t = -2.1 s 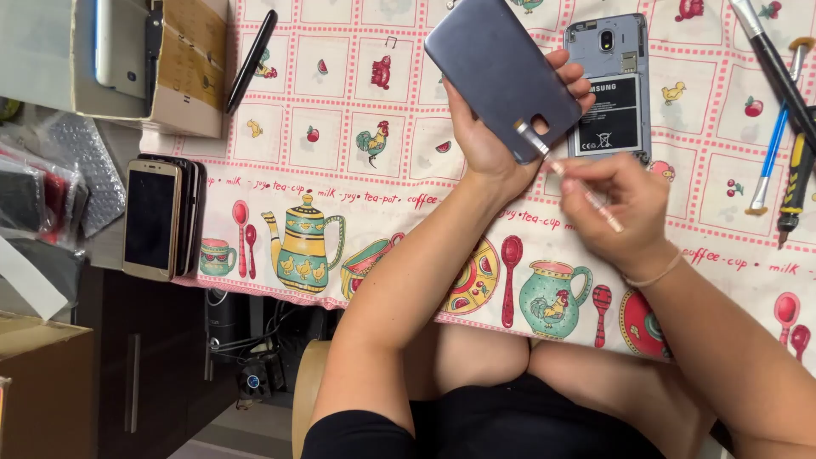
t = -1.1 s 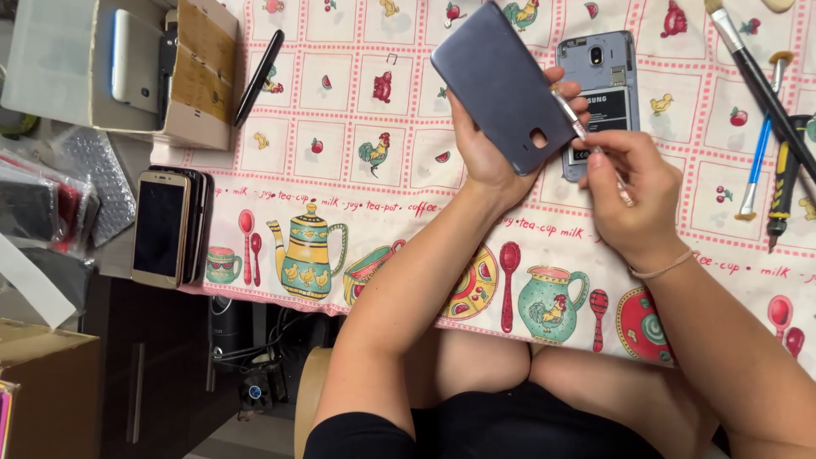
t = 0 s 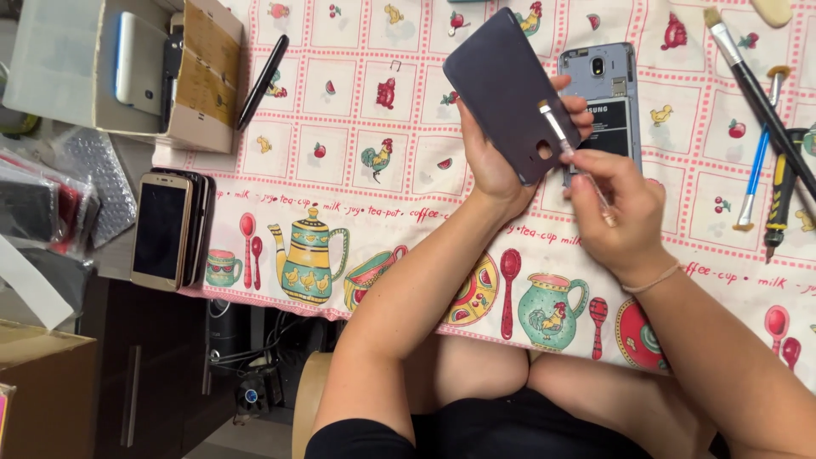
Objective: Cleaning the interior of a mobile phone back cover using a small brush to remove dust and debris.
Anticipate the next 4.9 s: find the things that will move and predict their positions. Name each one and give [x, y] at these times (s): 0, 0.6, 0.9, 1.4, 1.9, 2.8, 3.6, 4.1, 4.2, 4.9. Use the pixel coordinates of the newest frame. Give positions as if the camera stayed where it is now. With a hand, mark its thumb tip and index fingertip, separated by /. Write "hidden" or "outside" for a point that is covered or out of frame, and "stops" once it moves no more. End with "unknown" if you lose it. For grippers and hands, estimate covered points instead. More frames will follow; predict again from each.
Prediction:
blue-grey phone back cover: [511, 96] [517, 96] [518, 96] [523, 101] [523, 99] [522, 98] [524, 100] [527, 101] [528, 98] [533, 104]
small clear-handled brush: [575, 161] [538, 183] [542, 193] [595, 155] [592, 150] [558, 172] [548, 175] [591, 149] [597, 145] [553, 186]
left hand: [459, 99]/[565, 80] [459, 101]/[569, 81] [461, 103]/[571, 83] [464, 102]/[576, 85] [466, 101]/[576, 85] [462, 103]/[574, 81] [467, 103]/[577, 88] [469, 105]/[579, 89] [471, 103]/[581, 85] [482, 101]/[573, 73]
right hand: [581, 177]/[578, 160] [546, 199]/[542, 186] [546, 203]/[537, 189] [595, 166]/[591, 152] [592, 166]/[590, 148] [562, 190]/[555, 171] [552, 198]/[545, 179] [594, 172]/[590, 148] [597, 167]/[595, 144] [560, 201]/[550, 182]

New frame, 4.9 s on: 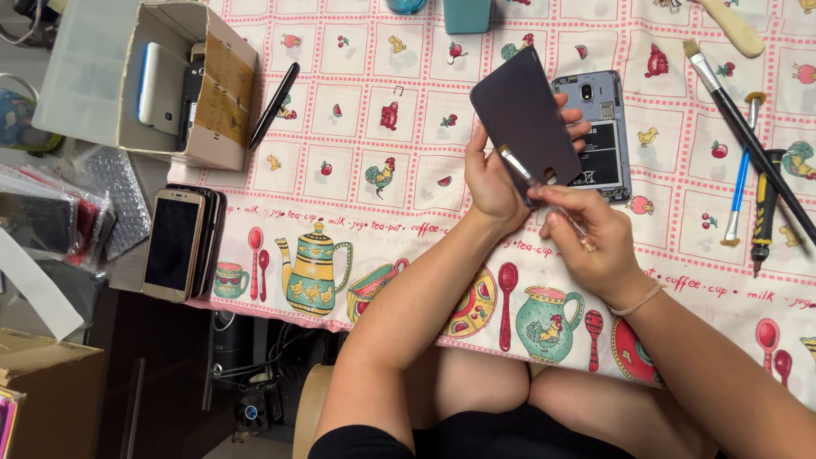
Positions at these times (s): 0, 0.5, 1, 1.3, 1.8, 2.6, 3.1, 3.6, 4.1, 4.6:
blue-grey phone back cover: [525, 124] [521, 129] [525, 131] [525, 127] [529, 127] [532, 134] [534, 139] [538, 143] [527, 146] [532, 146]
small clear-handled brush: [546, 199] [550, 192] [562, 181] [536, 198] [538, 198] [566, 182] [563, 185] [585, 167] [555, 184] [548, 190]
left hand: [479, 121]/[561, 95] [463, 122]/[560, 99] [469, 121]/[565, 104] [466, 126]/[563, 103] [472, 125]/[567, 106] [477, 123]/[572, 103] [480, 126]/[572, 105] [487, 129]/[571, 108] [455, 130]/[556, 108] [468, 126]/[562, 113]
right hand: [553, 214]/[543, 196] [557, 209]/[546, 190] [571, 199]/[564, 180] [547, 215]/[538, 197] [548, 217]/[538, 199] [571, 201]/[568, 181] [569, 204]/[562, 183] [591, 189]/[590, 172] [563, 207]/[559, 189] [555, 217]/[553, 193]

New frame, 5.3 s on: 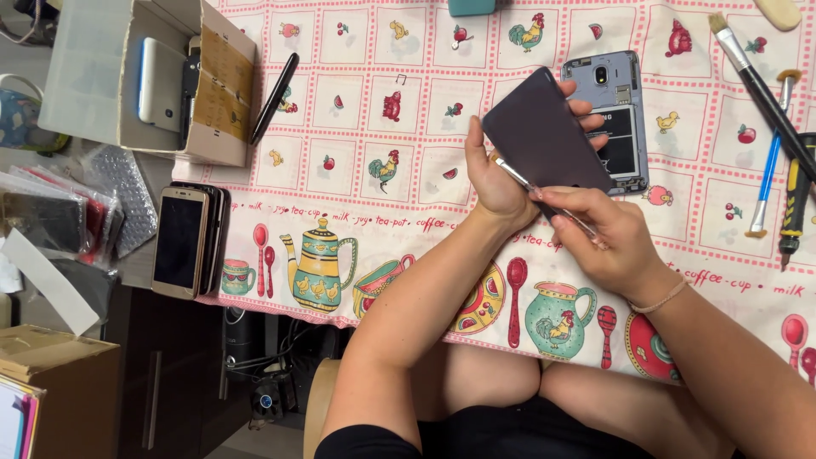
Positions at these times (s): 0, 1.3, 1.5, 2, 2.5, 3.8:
small clear-handled brush: [548, 200] [551, 191] [551, 191] [570, 172] [596, 159] [571, 173]
right hand: [557, 219]/[547, 194] [561, 208]/[553, 191] [563, 208]/[556, 192] [579, 194]/[569, 174] [602, 178]/[599, 164] [579, 194]/[576, 172]

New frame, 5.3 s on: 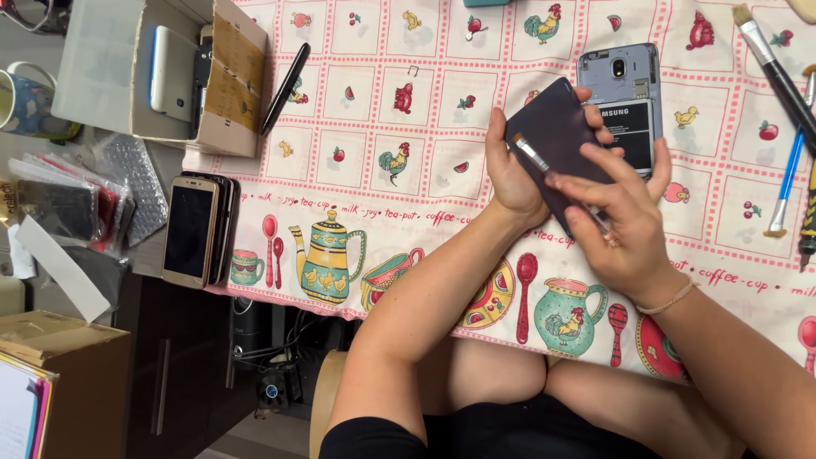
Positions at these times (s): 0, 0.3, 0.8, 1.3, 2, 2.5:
blue-grey phone back cover: [560, 150] [560, 151] [567, 159] [562, 152] [567, 157] [575, 161]
small clear-handled brush: [560, 185] [569, 175] [597, 162] [556, 181] [576, 160] [621, 140]
left hand: [494, 108]/[583, 97] [497, 109]/[585, 102] [505, 109]/[593, 88] [501, 111]/[589, 84] [507, 107]/[598, 89] [517, 101]/[608, 88]
right hand: [570, 204]/[564, 191] [579, 199]/[570, 183] [606, 181]/[603, 170] [561, 200]/[557, 180] [583, 185]/[581, 165] [623, 162]/[619, 143]

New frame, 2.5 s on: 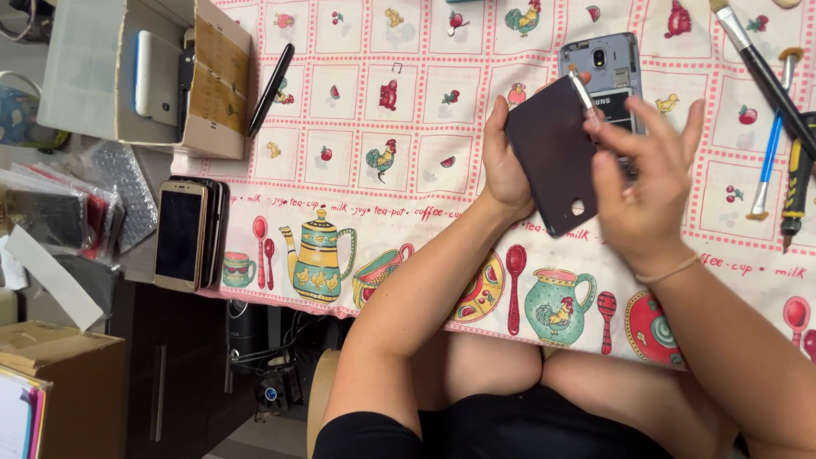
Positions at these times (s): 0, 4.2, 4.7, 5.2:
blue-grey phone back cover: [557, 153] [549, 119] [551, 121] [546, 129]
blue double-ended brush: [774, 138] hidden hidden [623, 85]
left hand: [497, 96]/[586, 79] [481, 62]/[552, 37] [496, 62]/[565, 51] [487, 68]/[556, 78]

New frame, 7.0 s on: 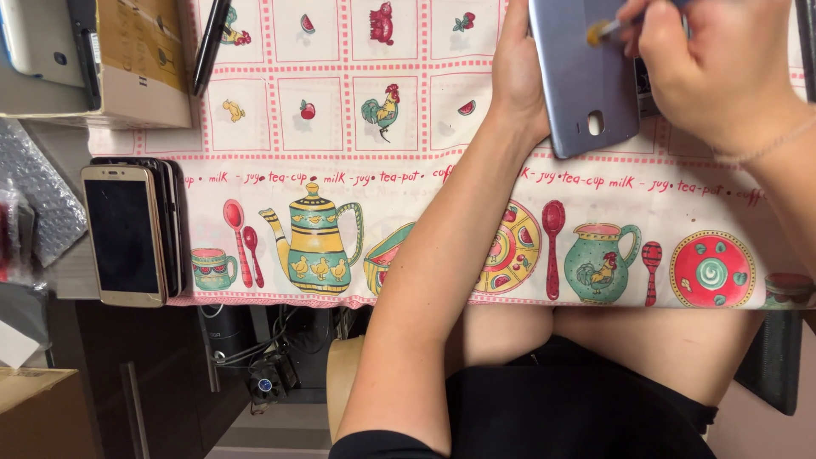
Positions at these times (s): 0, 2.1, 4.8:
left hand: outside/[613, 11] outside outside/[590, 2]

